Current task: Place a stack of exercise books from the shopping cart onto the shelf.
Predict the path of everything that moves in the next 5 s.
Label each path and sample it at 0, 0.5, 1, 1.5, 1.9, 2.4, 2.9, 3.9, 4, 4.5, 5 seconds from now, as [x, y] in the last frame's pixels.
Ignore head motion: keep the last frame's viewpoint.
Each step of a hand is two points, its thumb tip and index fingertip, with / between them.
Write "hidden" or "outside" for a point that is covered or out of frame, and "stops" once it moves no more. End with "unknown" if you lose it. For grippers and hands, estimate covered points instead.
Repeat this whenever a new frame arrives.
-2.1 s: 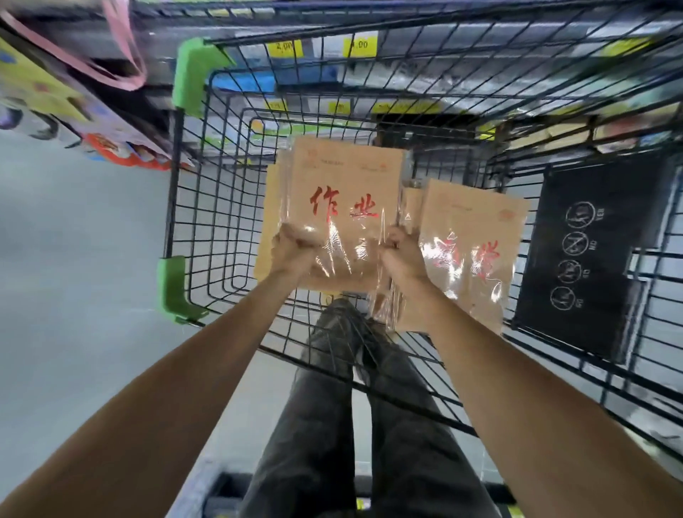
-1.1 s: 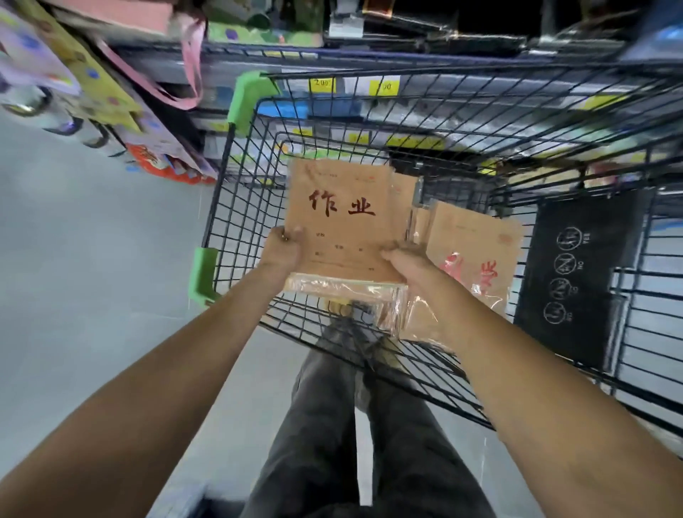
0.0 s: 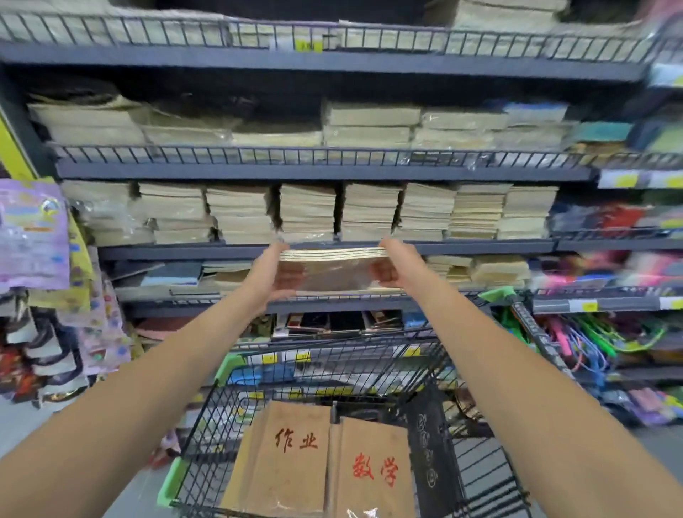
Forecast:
plastic-wrapped pack of brown exercise books: [334, 264] [359, 116] outside outside [171, 1] [186, 3] stops
plastic-wrapped pack of brown exercise books: [290, 457] [290, 457] [290, 457] [290, 457] [290, 457] [290, 457] [290, 457] [290, 457] [290, 457] [291, 439] [286, 445]
left hand: [290, 246]/[299, 259] [276, 76]/[302, 99] outside outside outside outside/[137, 12] [245, 68]/[228, 77] [287, 357]/[285, 360] [284, 376]/[283, 379] [264, 453]/[257, 456] [253, 469]/[250, 467]
right hand: [376, 245]/[375, 254] [440, 63]/[412, 102] outside outside outside outside [286, 74]/[285, 80] [323, 371]/[320, 376] [321, 386]/[319, 389] [304, 459]/[312, 458] [305, 462]/[303, 461]

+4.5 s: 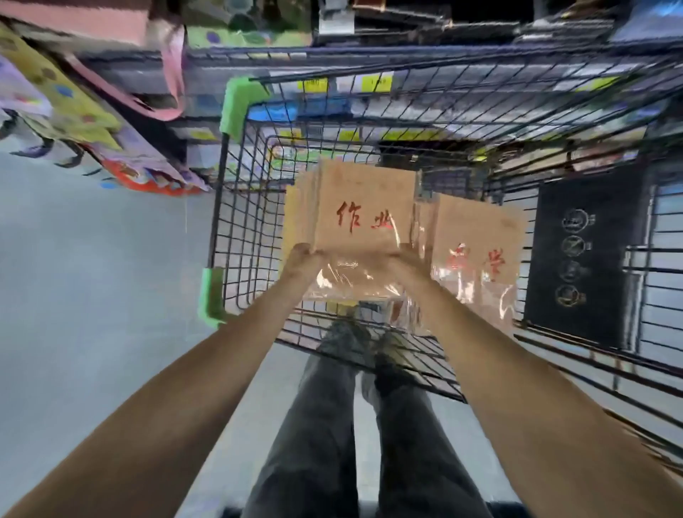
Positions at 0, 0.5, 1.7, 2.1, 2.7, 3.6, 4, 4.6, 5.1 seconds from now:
plastic-wrapped pack of brown exercise books: [362, 229] [348, 223] [427, 263] hidden hidden hidden hidden hidden hidden
left hand: [330, 255]/[317, 251] [312, 260]/[306, 251] [352, 256]/[344, 237] [572, 57]/[603, 88] unknown
right hand: [386, 263]/[393, 255] [380, 253]/[376, 249] [496, 251]/[483, 233] unknown

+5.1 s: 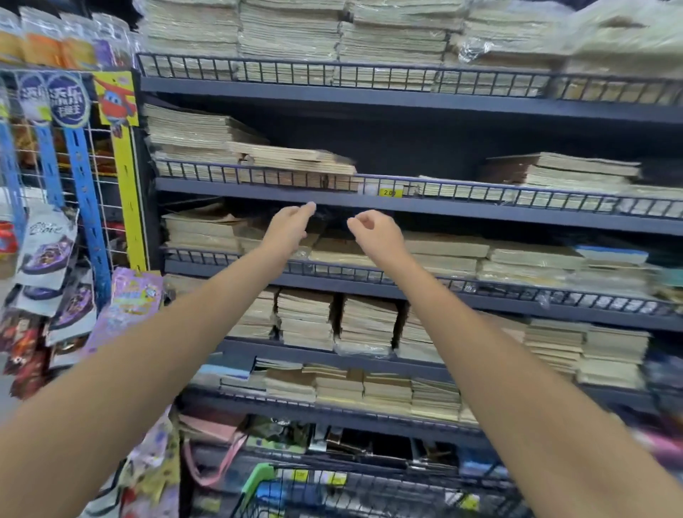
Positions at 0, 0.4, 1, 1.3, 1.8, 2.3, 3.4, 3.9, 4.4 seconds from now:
plastic-wrapped pack of brown exercise books: outside outside outside outside outside outside outside outside [464, 398]
left hand: [313, 203]/[307, 210] [362, 319]/[356, 323] [342, 493]/[337, 500] outside outside outside outside [342, 487]/[345, 496] [394, 359]/[402, 369]
right hand: [350, 217]/[350, 220] [399, 334]/[391, 340] [387, 498]/[379, 504] outside outside outside outside [439, 515]/[438, 506] [523, 383]/[521, 376]

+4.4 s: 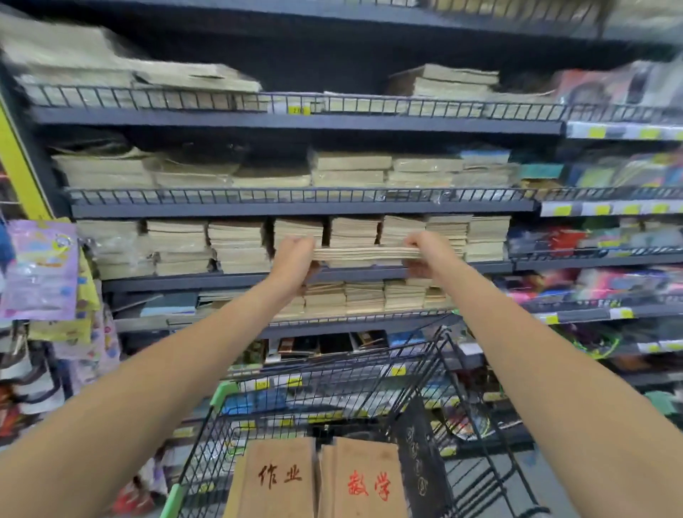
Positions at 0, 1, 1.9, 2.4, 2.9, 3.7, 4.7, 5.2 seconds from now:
plastic-wrapped pack of brown exercise books: [363, 254] [294, 52] [208, 48] [190, 65] [185, 62] [176, 59] stops
left hand: [310, 239]/[318, 247] [209, 26]/[218, 21] [142, 24]/[154, 33] [125, 25]/[134, 24] [149, 50]/[126, 44] [147, 63]/[118, 39] [137, 55]/[123, 51] [132, 53]/[121, 50]
right hand: [407, 243]/[406, 240] [360, 49]/[349, 51] [248, 35]/[242, 33] [217, 36]/[239, 55] [211, 63]/[234, 53] [205, 60]/[227, 51] [212, 74]/[229, 58] [213, 73]/[228, 55]

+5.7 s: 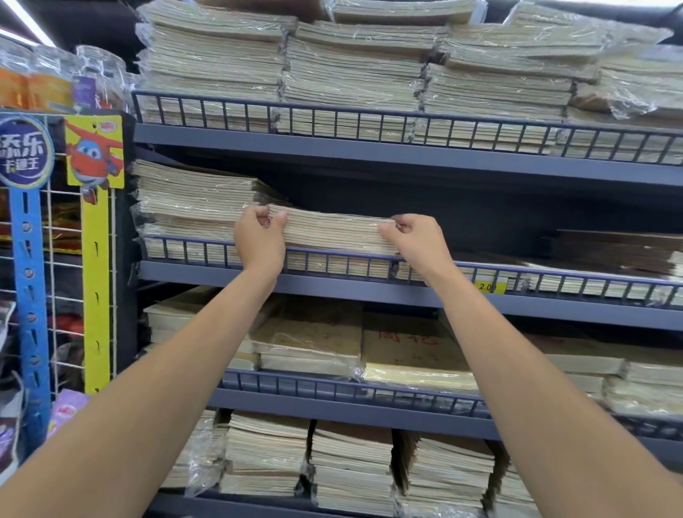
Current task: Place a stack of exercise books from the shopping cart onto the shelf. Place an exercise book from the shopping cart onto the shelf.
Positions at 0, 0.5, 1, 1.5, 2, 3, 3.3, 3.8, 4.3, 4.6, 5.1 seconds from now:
plastic-wrapped pack of brown exercise books: [333, 219] [332, 219] [332, 219] [331, 219] [370, 224] stops
left hand: [276, 209]/[265, 205] [289, 222]/[268, 209] [272, 206]/[270, 213] [272, 216]/[264, 206] [344, 307]/[331, 293] outside outside outside outside outside outside
right hand: [380, 223]/[393, 211] [374, 242]/[386, 215] [384, 220]/[386, 217] [384, 223]/[382, 222] [430, 296]/[421, 288] outside outside outside outside outside outside

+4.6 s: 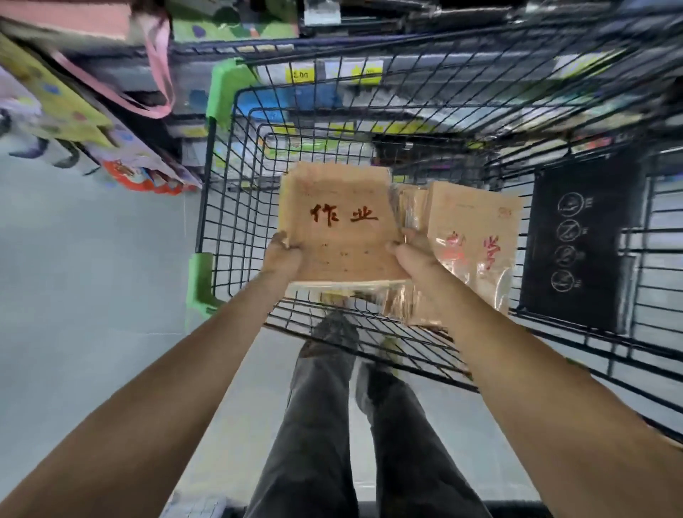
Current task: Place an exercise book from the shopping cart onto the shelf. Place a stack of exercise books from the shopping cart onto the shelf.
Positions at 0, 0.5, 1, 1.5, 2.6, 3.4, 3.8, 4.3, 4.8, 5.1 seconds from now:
plastic-wrapped pack of brown exercise books: [343, 226] [427, 235] hidden hidden hidden hidden hidden hidden hidden hidden
left hand: [301, 246]/[290, 231] [334, 232]/[344, 224] unknown
right hand: [388, 243]/[394, 230] [504, 221]/[503, 218] unknown

